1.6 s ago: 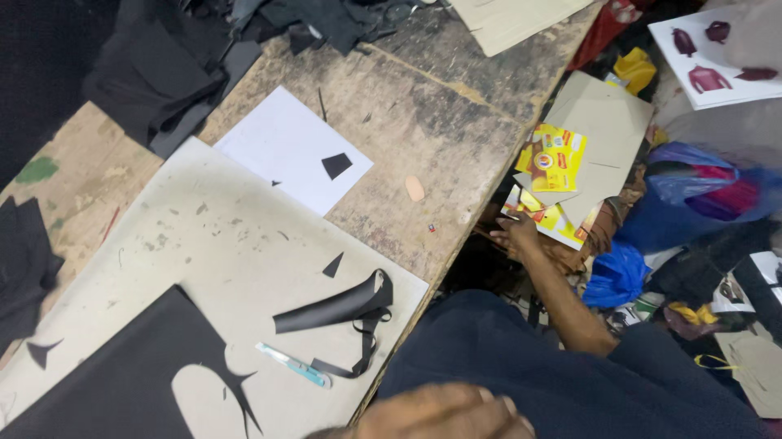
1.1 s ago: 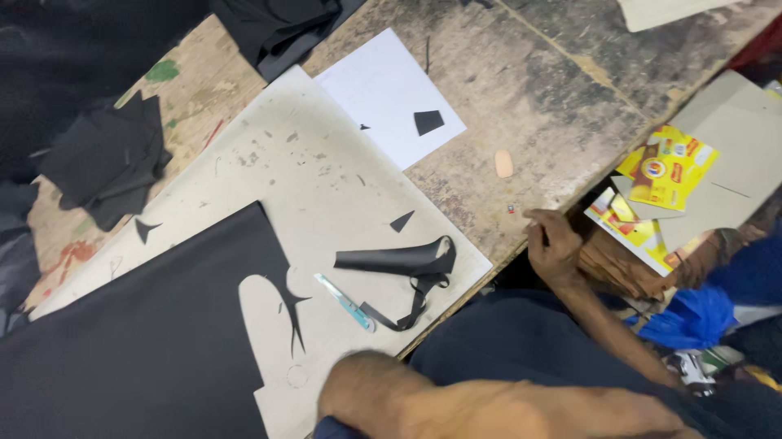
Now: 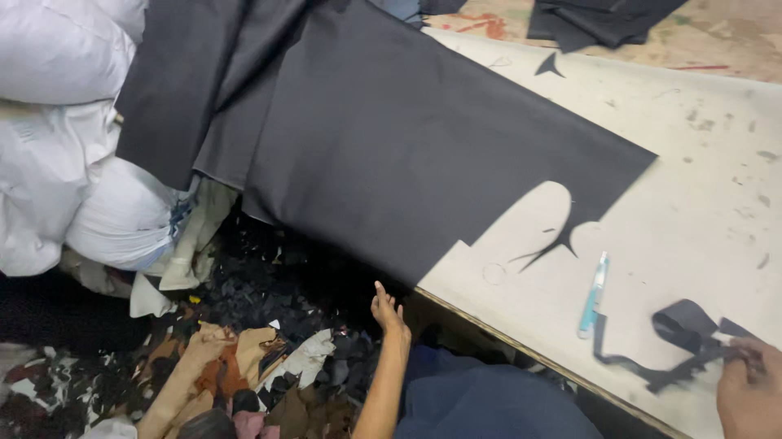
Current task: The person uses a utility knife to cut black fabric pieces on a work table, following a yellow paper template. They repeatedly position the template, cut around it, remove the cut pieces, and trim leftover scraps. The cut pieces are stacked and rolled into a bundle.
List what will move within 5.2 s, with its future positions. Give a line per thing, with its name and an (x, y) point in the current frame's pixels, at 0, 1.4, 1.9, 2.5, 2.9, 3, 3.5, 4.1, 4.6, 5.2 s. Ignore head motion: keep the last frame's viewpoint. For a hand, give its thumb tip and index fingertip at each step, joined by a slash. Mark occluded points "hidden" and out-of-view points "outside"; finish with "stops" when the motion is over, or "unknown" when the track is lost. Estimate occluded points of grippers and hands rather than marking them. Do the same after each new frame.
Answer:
teal utility knife: (594, 296) (593, 301) outside outside stops
large black fabric sheet: (409, 146) (293, 53) (315, 85) stops
jagged forked black fabric scrap: hidden hidden hidden outside outside outside outside (707, 277) (605, 246) (768, 348)
left hand: (375, 280)/(377, 287) (277, 89)/(268, 109) (568, 354)/(587, 309) (615, 355)/(623, 351) (610, 337)/(615, 336) (612, 332)/(618, 330) (745, 322)/outside (713, 233)/(732, 233) (564, 253)/(549, 239) (442, 191)/(443, 195)
right hand: (723, 358)/(720, 351) (571, 339)/(587, 316) outside outside outside outside outside (751, 343)/(746, 330) (672, 338)/(690, 327) outside

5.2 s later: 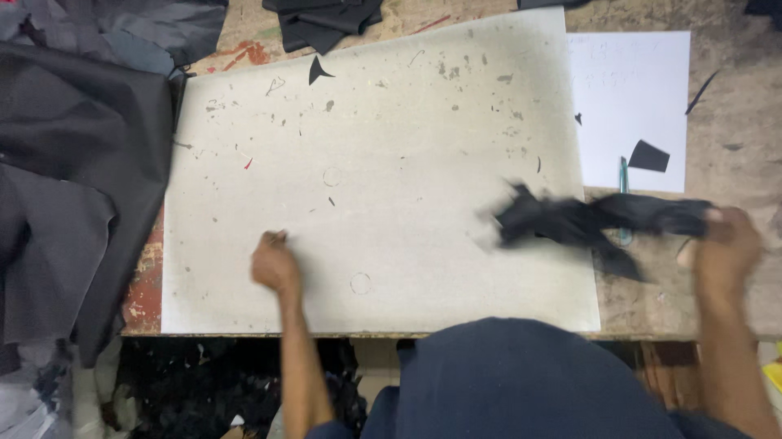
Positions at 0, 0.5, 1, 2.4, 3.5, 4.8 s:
jagged forked black fabric scrap: (586, 222) (614, 203) (626, 195) (447, 199) (758, 28) hidden
left hand: (285, 229)/(289, 231) (479, 274)/(461, 206) (543, 242)/(561, 264) (401, 190)/(394, 198) (537, 302)/(543, 289) (565, 261)/(583, 248)
right hand: (697, 211)/(687, 217) (678, 180)/(652, 192) (662, 177)/(630, 169) (544, 244)/(543, 230) (768, 86)/outside (634, 263)/(624, 248)

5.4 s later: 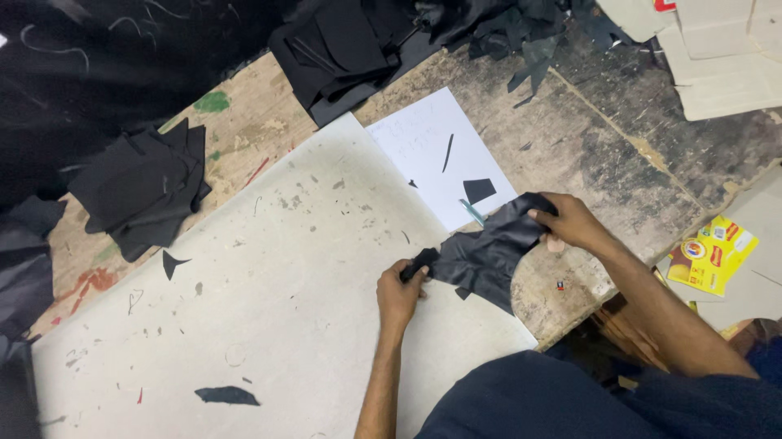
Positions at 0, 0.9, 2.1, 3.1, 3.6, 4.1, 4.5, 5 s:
wide black fabric scrap: (485, 252) (489, 41) hidden hidden hidden hidden hidden hidden
long black fabric scrap with thin tail: hidden hidden (527, 143) (395, 412) (348, 351) (346, 349) (345, 342) (343, 343)
left hand: (424, 269)/(419, 268) (421, 287)/(393, 276) (432, 277)/(430, 269) outside (284, 341)/(274, 336) (268, 323)/(265, 331) (261, 335)/(260, 340) (261, 341)/(259, 341)
right hand: (528, 213)/(525, 204) (562, 63)/(581, 47) (531, 165)/(533, 156) (468, 351)/(453, 352) (445, 330)/(451, 328) (424, 391)/(422, 328) (442, 341)/(439, 304) (485, 219)/(490, 214)

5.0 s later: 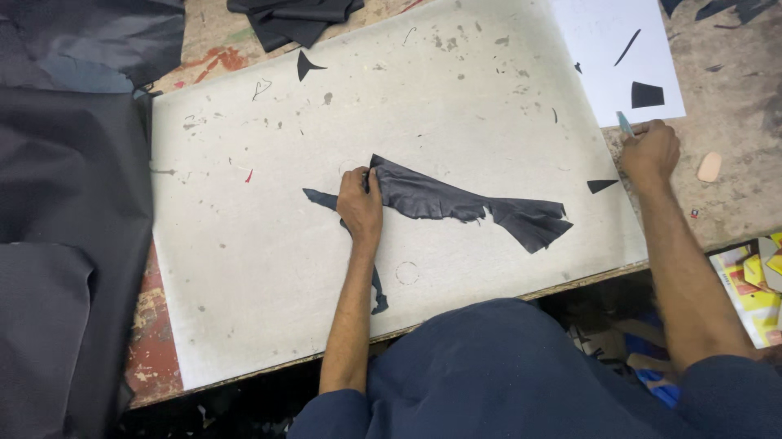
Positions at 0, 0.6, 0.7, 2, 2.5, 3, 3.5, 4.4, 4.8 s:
teal utility knife: (627, 128) (375, 167) (375, 167) hidden (555, 227) (484, 205) (487, 208) (517, 206) (544, 152)
long black fabric scrap with thin tail: (446, 201) (457, 204) (456, 204) (440, 202) (444, 203) (440, 201) (438, 203) (429, 194) (417, 190)
left hand: (371, 171)/(367, 171) (367, 170)/(354, 164) (368, 172)/(354, 162) (361, 181)/(375, 159) (397, 177)/(370, 155) (465, 197)/(460, 188) (469, 200)/(463, 189) (466, 213)/(459, 197) (464, 204)/(466, 199)
right hand: (626, 136)/(634, 133) (388, 172)/(384, 162) (386, 174)/(383, 163) (545, 244)/(528, 224) (571, 245)/(564, 229) (496, 214)/(492, 207) (500, 218)/(491, 205) (508, 220)/(518, 199) (508, 154)/(508, 143)

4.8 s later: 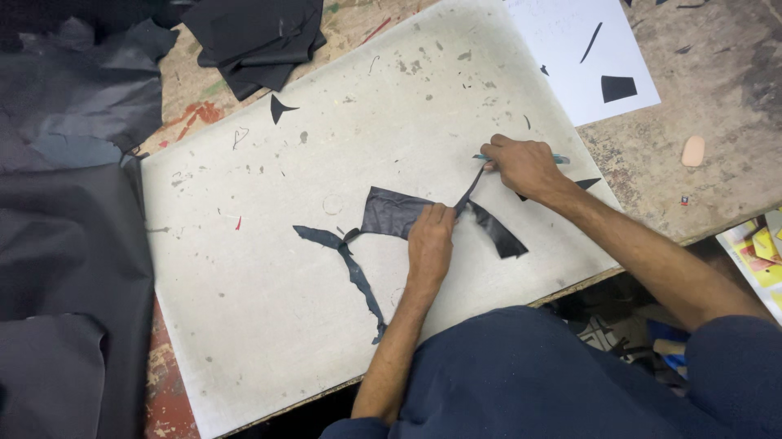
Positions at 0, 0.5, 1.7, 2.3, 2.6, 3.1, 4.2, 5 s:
teal utility knife: (523, 159) (499, 151) (497, 208) (520, 186) (514, 180) (482, 190) (518, 194) (565, 115)
long black fabric scrap with thin tail: (403, 213) (405, 210) (446, 223) (440, 219) (444, 213) (448, 214) (444, 213) (399, 245)
narrow black fabric strip: hidden hidden hidden hidden (472, 187) (462, 184) (466, 176) (535, 136)
left hand: (451, 221)/(453, 216) (443, 223)/(444, 217) (453, 218)/(443, 200) (461, 218)/(448, 200) (452, 184)/(442, 180) (456, 182)/(442, 180) (435, 168)/(426, 170) (364, 232)/(355, 243)
right hand: (488, 165)/(487, 154) (497, 170)/(502, 152) (497, 215)/(489, 199) (503, 192)/(508, 186) (498, 190)/(512, 175) (494, 192)/(480, 185) (533, 195)/(526, 184) (557, 131)/(560, 122)

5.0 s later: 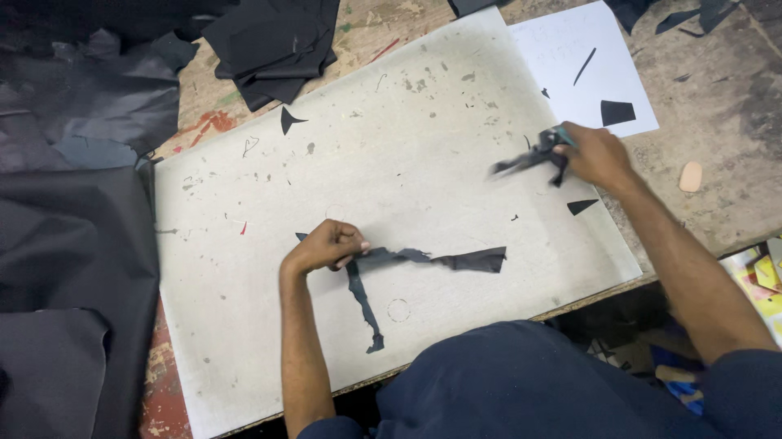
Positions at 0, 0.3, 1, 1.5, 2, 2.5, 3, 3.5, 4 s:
teal utility knife: (565, 137) (576, 152) (535, 193) (473, 225) (512, 232) (568, 215) (596, 175) stops
long black fabric scrap with thin tail: (397, 256) (355, 266) stops
narrow black fabric strip: (535, 156) (557, 161) (492, 228) (465, 231) (476, 234) (486, 243) (568, 237) (627, 168) (690, 44)
left hand: (363, 242)/(354, 253) (375, 225)/(366, 200) (468, 229)/(459, 231) (462, 234)/(449, 235) (454, 233)/(446, 235) (463, 246)/(462, 245) (517, 237)/(506, 247) (566, 145)/(552, 146) (497, 225)/(480, 214)
right hand: (557, 151)/(561, 143) (558, 168)/(561, 159) (532, 210)/(534, 197) (483, 229)/(475, 221) (531, 238)/(514, 229) (563, 234)/(552, 210) (648, 230)/(649, 253) (716, 179)/(716, 199) (732, 155)/(736, 128)

